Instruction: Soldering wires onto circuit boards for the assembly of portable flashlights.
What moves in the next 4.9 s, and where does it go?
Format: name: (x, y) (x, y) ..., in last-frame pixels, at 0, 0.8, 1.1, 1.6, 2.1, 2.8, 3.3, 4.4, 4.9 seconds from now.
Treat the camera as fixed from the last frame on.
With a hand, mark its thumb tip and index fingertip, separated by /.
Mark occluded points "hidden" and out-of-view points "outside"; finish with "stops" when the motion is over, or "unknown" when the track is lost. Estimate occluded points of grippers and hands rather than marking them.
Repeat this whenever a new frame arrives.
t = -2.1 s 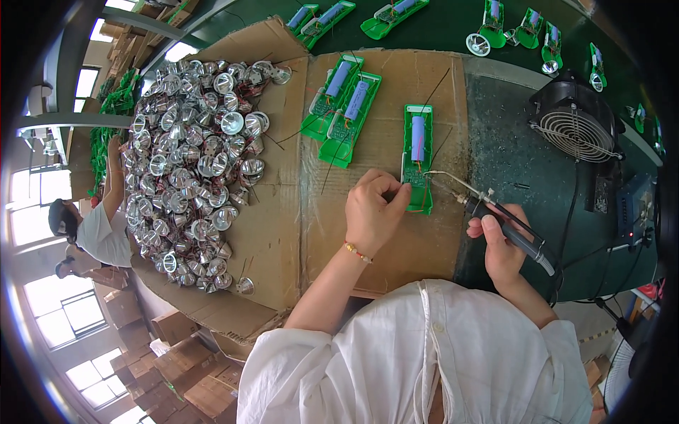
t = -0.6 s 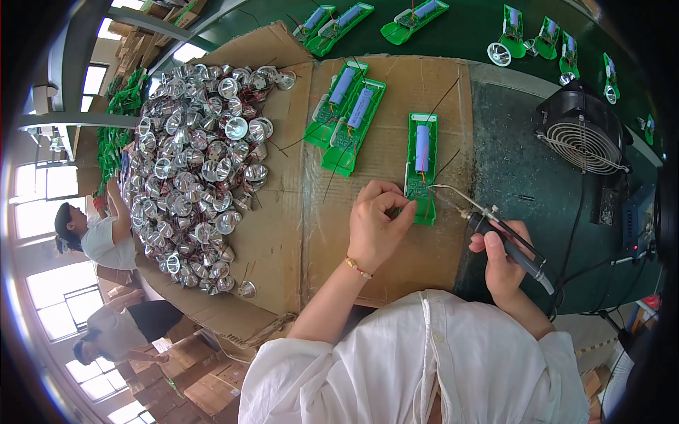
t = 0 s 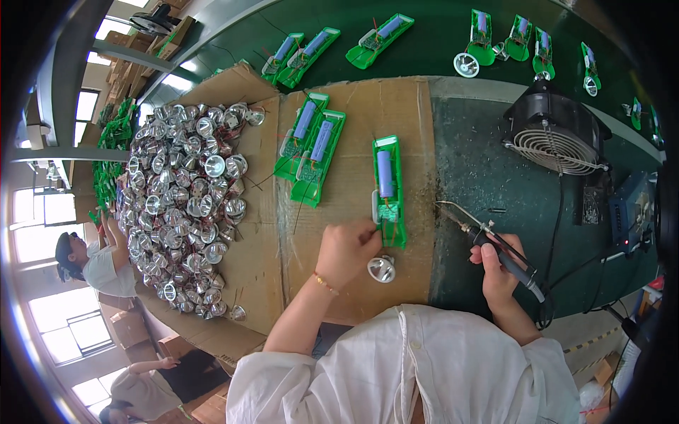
soldering iron with solder feeder: (499, 252) (503, 244) (498, 251) (469, 263) (462, 252) (477, 255) (480, 256) (475, 257) (488, 248)
green flashlight housing with battery: (388, 191) (458, 33) stops
green flashlight housing with battery: (380, 40) (392, 163) (390, 194) stops
silver reflector with wires: (382, 268) (437, 58) stops
silver reflector with wires: hidden (232, 165) (234, 170) (341, 267) hidden hidden (362, 267) (384, 83) (384, 83)
left hand: (378, 222)/(374, 222) (408, 207)/(387, 173) (250, 181)/(250, 171) (346, 226)/(347, 225) (378, 223)/(374, 228) (378, 223)/(372, 228) (356, 262)/(356, 250) (388, 232)/(382, 232) (382, 229)/(380, 230)
right hand: (486, 243)/(489, 237) (493, 240)/(495, 231) (487, 246)/(489, 236) (452, 262)/(460, 248) (444, 244)/(450, 237) (464, 245)/(467, 236) (467, 248)/(471, 240) (456, 248)/(460, 242) (479, 240)/(480, 232)

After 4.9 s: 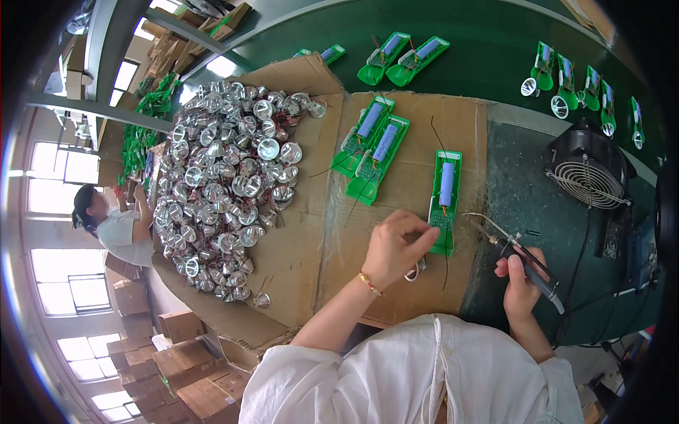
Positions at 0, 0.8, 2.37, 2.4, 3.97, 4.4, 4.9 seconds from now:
soldering iron with solder feeder: (522, 265) (536, 259) (504, 280) (504, 277) (497, 268) (495, 260) (510, 268)
left hand: (429, 233)/(425, 234) (373, 186)/(353, 171) (414, 240)/(410, 239) (416, 239)/(412, 239) (416, 234)/(412, 236) stops
right hand: (516, 257)/(516, 249) (530, 251)/(529, 245) (485, 271)/(494, 262) (484, 270)/(493, 261) (482, 263)/(488, 255) (481, 250)/(482, 246) (499, 257)/(500, 252)

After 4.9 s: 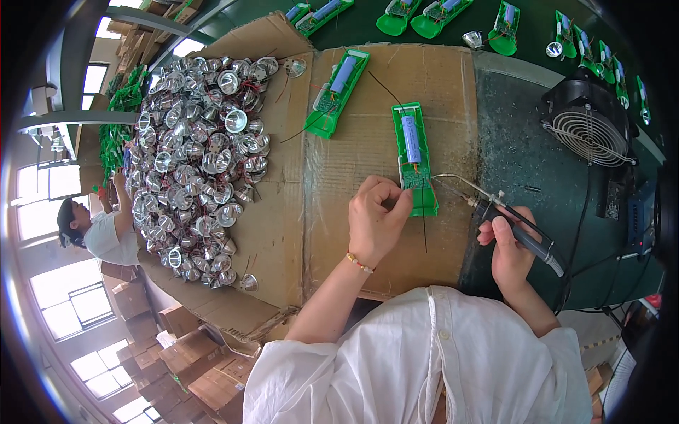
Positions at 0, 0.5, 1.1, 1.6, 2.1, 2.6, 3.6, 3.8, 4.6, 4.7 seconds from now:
soldering iron with solder feeder: (512, 228) (531, 234) (525, 225) (527, 232) (517, 233) (525, 226) (537, 246) (528, 240) (525, 240) (520, 240)
green flashlight housing with battery: (414, 159) (411, 154) (415, 150) (396, 61) (416, 2) stops
green flashlight housing with battery: (440, 15) (440, 15) (440, 15) (440, 15) (440, 15) (433, 110) (447, 159) stops
green flashlight housing with battery: (398, 14) (398, 14) (398, 14) (398, 14) (398, 14) (390, 111) (398, 137) stops
silver reflector with wires: hidden hidden hidden hidden hidden hidden (258, 143) (287, 156) (408, 215) (411, 216)
left hand: (406, 190)/(401, 195) (379, 181)/(372, 181) (416, 183)/(389, 190) (401, 88)/(365, 106) (440, 22)/(429, 4) (414, 134)/(409, 129) (271, 145)/(273, 149) (392, 212)/(386, 207) (427, 199)/(422, 200) (430, 198)/(425, 199)
right hand: (500, 216)/(499, 210) (518, 219)/(516, 213) (516, 217)/(514, 208) (512, 221)/(514, 215) (503, 230)/(510, 223) (510, 220)/(513, 213) (525, 235)/(528, 227) (519, 232)/(523, 222) (509, 231)/(515, 223) (506, 230)/(511, 222)

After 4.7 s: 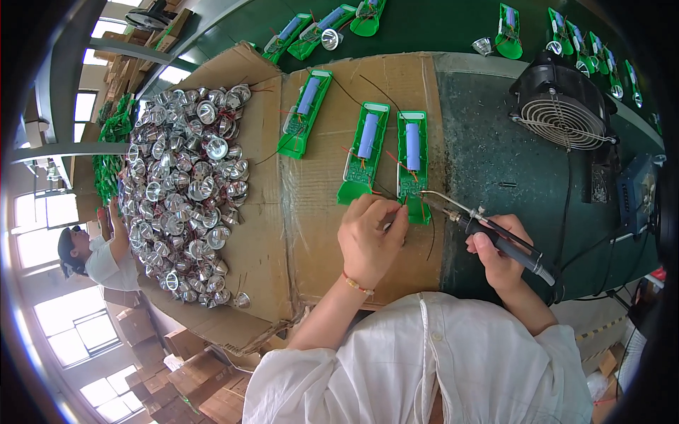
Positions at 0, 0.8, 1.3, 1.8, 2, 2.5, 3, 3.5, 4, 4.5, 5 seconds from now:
soldering iron with solder feeder: (496, 238) (496, 230) (495, 230) (491, 229) (502, 234) (500, 233) (503, 239) (501, 245) (510, 239) (518, 230) (512, 216)
green flashlight housing with battery: (413, 166) (413, 166) (413, 166) (413, 166) (413, 166) (413, 166) (413, 166) (413, 166) (413, 166) (457, 55) (474, 17)
silver reflector with wires: (384, 226) hidden hidden hidden hidden hidden hidden hidden hidden hidden (444, 38)
left hand: (401, 207)/(396, 208) (404, 206)/(402, 205) (404, 205)/(402, 204) (404, 206)/(402, 206) (404, 206)/(401, 206) (403, 206)/(399, 207) (406, 205)/(403, 202) (406, 204)/(404, 203) (407, 203)/(399, 202) (439, 74)/(429, 76) (366, 166)/(347, 109)
right hand: (480, 231)/(485, 222) (477, 222)/(480, 215) (475, 222)/(479, 216) (474, 221)/(478, 214) (480, 223)/(483, 217) (479, 224)/(481, 216) (482, 228)/(486, 221) (479, 231)/(484, 226) (493, 228)/(496, 221) (504, 221)/(509, 216) (508, 210)/(508, 207)

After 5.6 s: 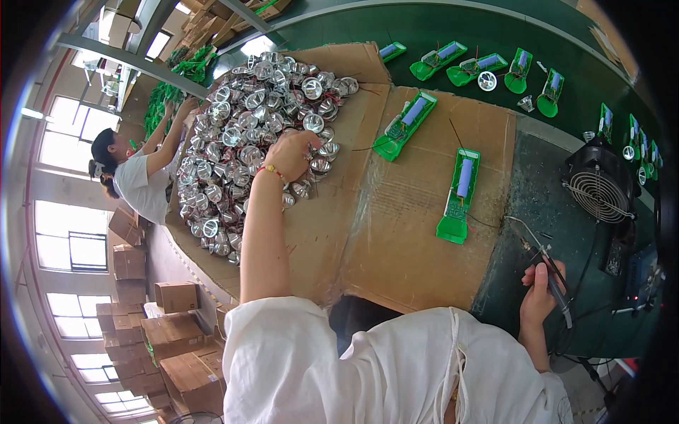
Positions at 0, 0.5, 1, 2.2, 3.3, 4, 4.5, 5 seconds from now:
soldering iron with solder feeder: (547, 271) (546, 283) (532, 286) (513, 252) (520, 263) (525, 264) (521, 262) (512, 256)
silver reflector with wires: hidden (331, 159) hidden (451, 241) stops
left hand: (304, 160)/(315, 146) (334, 152)/(338, 148) (382, 187)/(378, 187) (447, 218)/(440, 221) (453, 227)/(445, 229) (450, 225)/(443, 229) (448, 216)/(440, 218) (447, 215)/(441, 217)
right hand: (544, 262)/(543, 258) (539, 269)/(541, 263) (518, 275)/(523, 269) (499, 242)/(500, 240) (505, 251)/(508, 248) (511, 251)/(514, 247) (507, 250)/(510, 247) (499, 246)/(502, 244)

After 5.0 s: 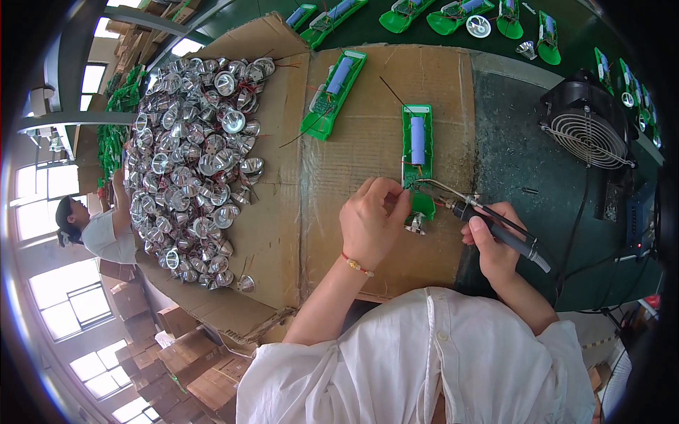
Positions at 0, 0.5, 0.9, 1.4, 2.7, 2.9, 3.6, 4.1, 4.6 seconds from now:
soldering iron with solder feeder: (491, 226) (509, 231) (539, 221) (527, 230) (541, 214) (539, 215) (529, 243) (529, 258) (548, 231)
green flashlight housing with battery: (418, 161) (418, 161) (412, 139) outside stops
silver reflector with wires: (415, 223) (415, 223) (405, 204) (396, 22) stops
silver reflector with wires: hidden hidden hidden hidden (249, 166) (264, 174) (342, 214) (356, 209) (377, 217)
left hand: (404, 190)/(397, 194) (402, 189)/(395, 193) (394, 173)/(393, 172) outside (342, 169)/(320, 161) (258, 149)/(242, 142) (325, 219)/(302, 198) (337, 243)/(343, 237) (354, 190)/(362, 189)
right hand: (473, 217)/(477, 212) (489, 219)/(492, 211) (526, 208)/(529, 202) (509, 219)/(517, 213) (529, 197)/(529, 192) (527, 199)/(528, 194) (514, 230)/(516, 221) (517, 246)/(519, 236) (539, 223)/(536, 214)

